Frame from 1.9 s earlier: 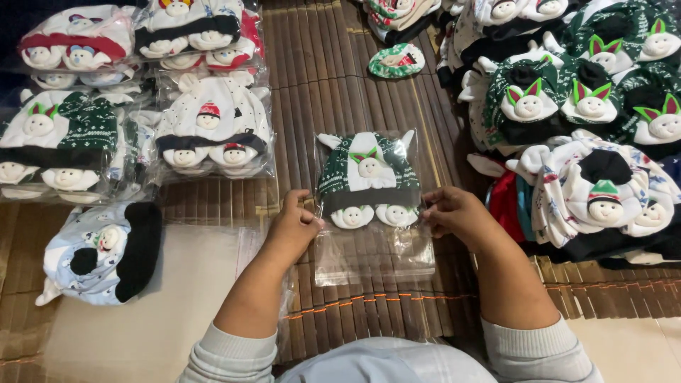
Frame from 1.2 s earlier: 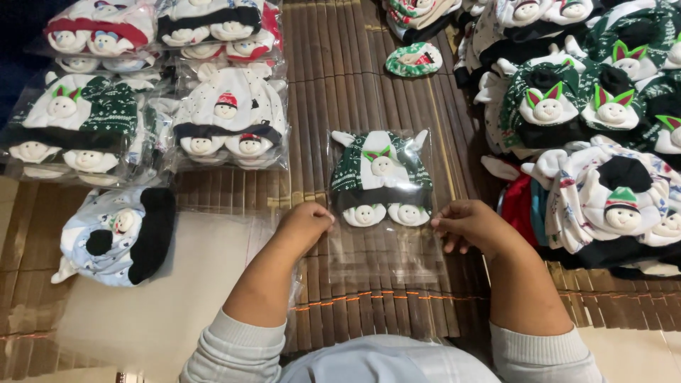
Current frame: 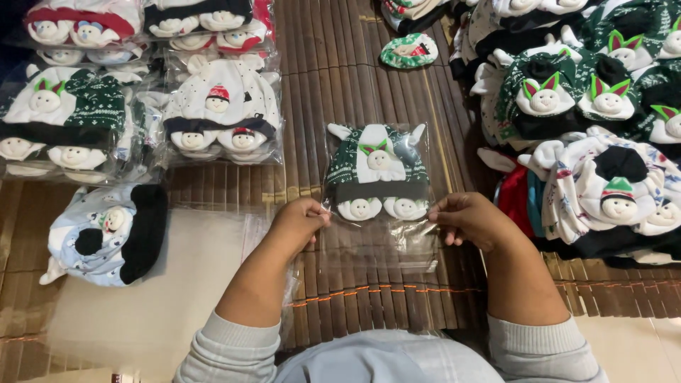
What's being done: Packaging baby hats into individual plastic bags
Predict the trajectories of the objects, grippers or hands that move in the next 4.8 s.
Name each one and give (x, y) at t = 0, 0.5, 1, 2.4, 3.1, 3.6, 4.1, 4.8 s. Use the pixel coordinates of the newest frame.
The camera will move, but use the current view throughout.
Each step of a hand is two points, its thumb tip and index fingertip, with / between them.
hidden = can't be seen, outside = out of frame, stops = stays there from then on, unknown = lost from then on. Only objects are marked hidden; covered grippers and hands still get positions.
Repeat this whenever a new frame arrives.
left hand: (326, 219)/(326, 215) (320, 201)/(325, 199) (328, 215)/(326, 212) (325, 214)/(321, 211) (322, 204)/(318, 203) (318, 213)/(309, 213) (317, 222)/(312, 209) (393, 180)/(374, 136)
right hand: (436, 218)/(435, 215) (443, 201)/(441, 199) (427, 214)/(426, 213) (429, 209)/(431, 204) (431, 206)/(433, 206) (428, 216)/(434, 215) (428, 214)/(441, 213) (374, 169)/(380, 137)

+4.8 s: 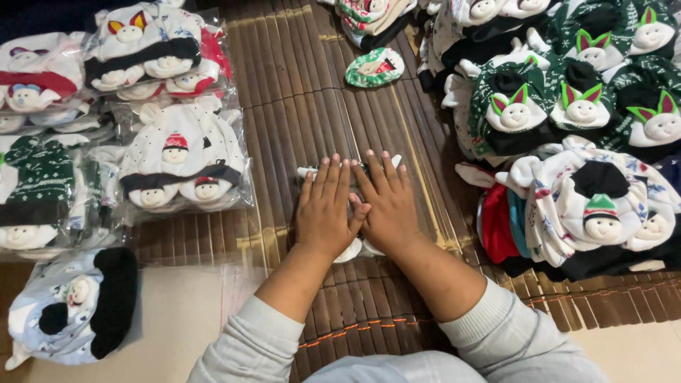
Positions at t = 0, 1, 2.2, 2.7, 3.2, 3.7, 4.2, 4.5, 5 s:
green hat set in clear plastic bag: (354, 206) (352, 207) (353, 206) (354, 209) (353, 210) (356, 209) (358, 211) (363, 212) (329, 211)
left hand: (371, 206)/(348, 162) (366, 197)/(345, 164) (364, 195)/(344, 162) (353, 186)/(338, 159) (368, 204)/(339, 165) (310, 176)/(315, 146) (303, 215)/(281, 210) (328, 220)/(321, 217) (298, 210)/(289, 197)
right hand: (351, 195)/(355, 162) (350, 195)/(353, 165) (351, 194)/(354, 164) (354, 196)/(355, 164) (345, 208)/(349, 171) (345, 219)/(348, 166) (355, 259)/(342, 217) (356, 271)/(339, 237) (366, 288)/(352, 244)

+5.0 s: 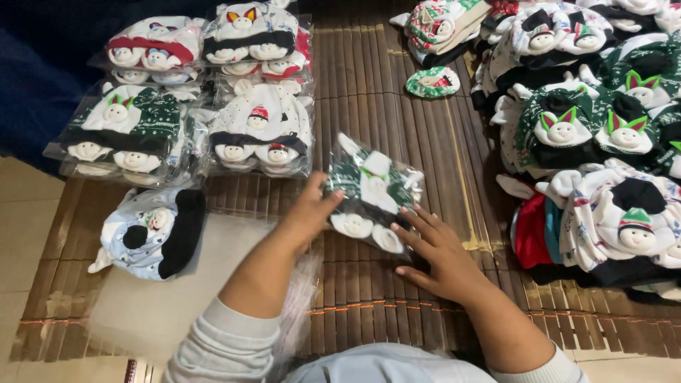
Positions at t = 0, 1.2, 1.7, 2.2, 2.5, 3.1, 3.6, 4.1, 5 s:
green hat set in clear plastic bag: (373, 196) (262, 115) (259, 113) (255, 123) stops
green patterned baby bootie: (432, 82) (432, 82) (432, 82) (432, 82) (434, 71) outside outside outside outside
red and green patterned baby bootie: (434, 23) (434, 23) (434, 23) (434, 23) (434, 23) (434, 23) (434, 23) (434, 23) (442, 12)
left hand: (346, 191)/(337, 180) (260, 171)/(268, 124) (269, 181)/(265, 132) (385, 185)/(382, 158) (390, 181)/(388, 160) (384, 184)/(385, 172) stops
right hand: (396, 272)/(390, 228) (401, 264)/(397, 232) (403, 262)/(400, 234) (418, 155)/(419, 133) (431, 99)/(433, 79) (494, 16)/(498, 14) (447, 57)/(432, 13) (449, 53)/(444, 41) (455, 44)/(440, 29)

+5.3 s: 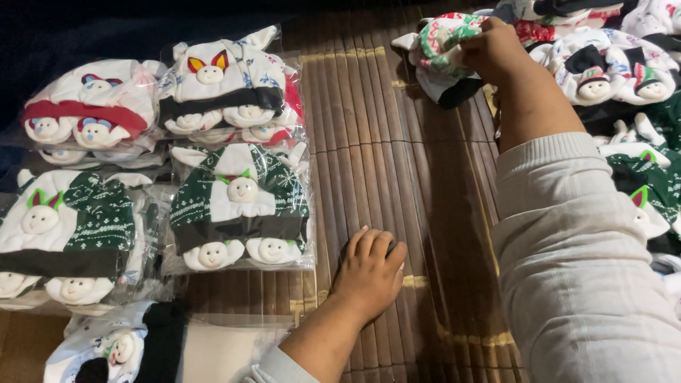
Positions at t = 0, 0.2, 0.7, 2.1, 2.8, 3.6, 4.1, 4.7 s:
red, green and white baby hat: (452, 45) (449, 30) (417, 63) (408, 268) (405, 274) (405, 274) (402, 272) (408, 264)
green patterned baby bootie: (468, 32) (470, 13) (457, 38) (446, 295) (482, 268) (475, 269) (476, 263) (434, 331)
red and green patterned baby bootie: (443, 40) (451, 18) (415, 32) (396, 276) (394, 282) (335, 285) (334, 294) (334, 294)
left hand: (399, 263)/(400, 244) (398, 263)/(399, 243) (392, 259)/(391, 242) (398, 279)/(384, 258) (386, 289)/(388, 275) (356, 314)/(358, 279) (398, 308)/(414, 280) (389, 279)/(405, 250)
right hand: (462, 58)/(462, 48) (479, 25)/(482, 19) (429, 75)/(438, 75) (441, 322)/(441, 272) (480, 274)/(481, 272) (458, 297)/(467, 257) (481, 278)/(480, 253) (424, 346)/(411, 327)

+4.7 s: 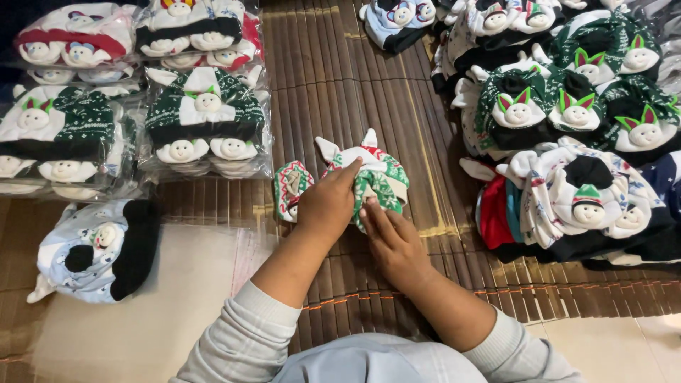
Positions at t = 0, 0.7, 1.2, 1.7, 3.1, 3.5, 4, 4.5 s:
red, green and white baby hat: (365, 179) (370, 180) (374, 183) (383, 180) (372, 178) (372, 167) stops
green patterned baby bootie: (372, 200) (402, 207) stops
red and green patterned baby bootie: (293, 190) (293, 190) (293, 190) (293, 190) (366, 201) (362, 192) (358, 208) (354, 213)
left hand: (346, 188)/(359, 161) (364, 198)/(372, 185) (362, 208)/(370, 187) (350, 203)/(361, 189) (342, 212)/(343, 208) (338, 186)/(343, 180) (350, 190)/(350, 168) (344, 198)/(352, 187)
right hand: (372, 231)/(359, 212) (391, 212)/(391, 202) (416, 217)/(414, 207) (316, 228)/(310, 199) (370, 228)/(361, 204) (363, 224)/(351, 203) (360, 219)/(354, 200) (355, 228)/(354, 204)

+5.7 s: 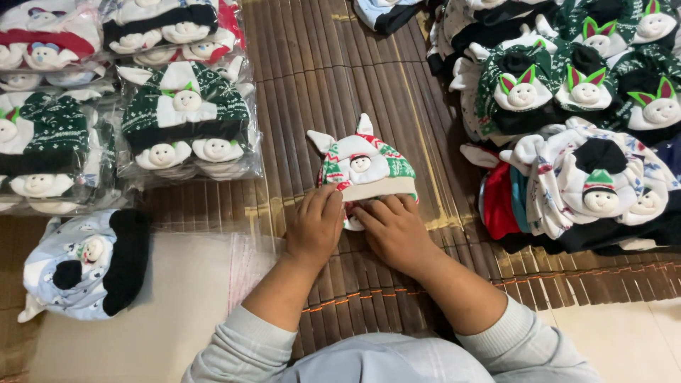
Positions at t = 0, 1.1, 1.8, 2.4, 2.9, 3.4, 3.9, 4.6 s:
red, green and white baby hat: (366, 170) (365, 174) (366, 174) (364, 177) (365, 185) stops
empty clear plastic bag: hidden hidden hidden hidden (192, 320) (192, 320) (188, 321) (263, 277)
left hand: (343, 203)/(342, 192) (344, 214)/(345, 201) (342, 207)/(344, 205) (343, 219)/(338, 212) (230, 324)/(205, 302) (201, 302)/(195, 288) (207, 305)/(191, 285) (181, 293)/(167, 262)
right hand: (361, 222)/(353, 209) (414, 205)/(406, 183) (401, 201)/(405, 194) (400, 206)/(407, 196) (424, 199)/(424, 188) (313, 263)/(304, 218) (209, 268)/(204, 266) (310, 223)/(294, 240)

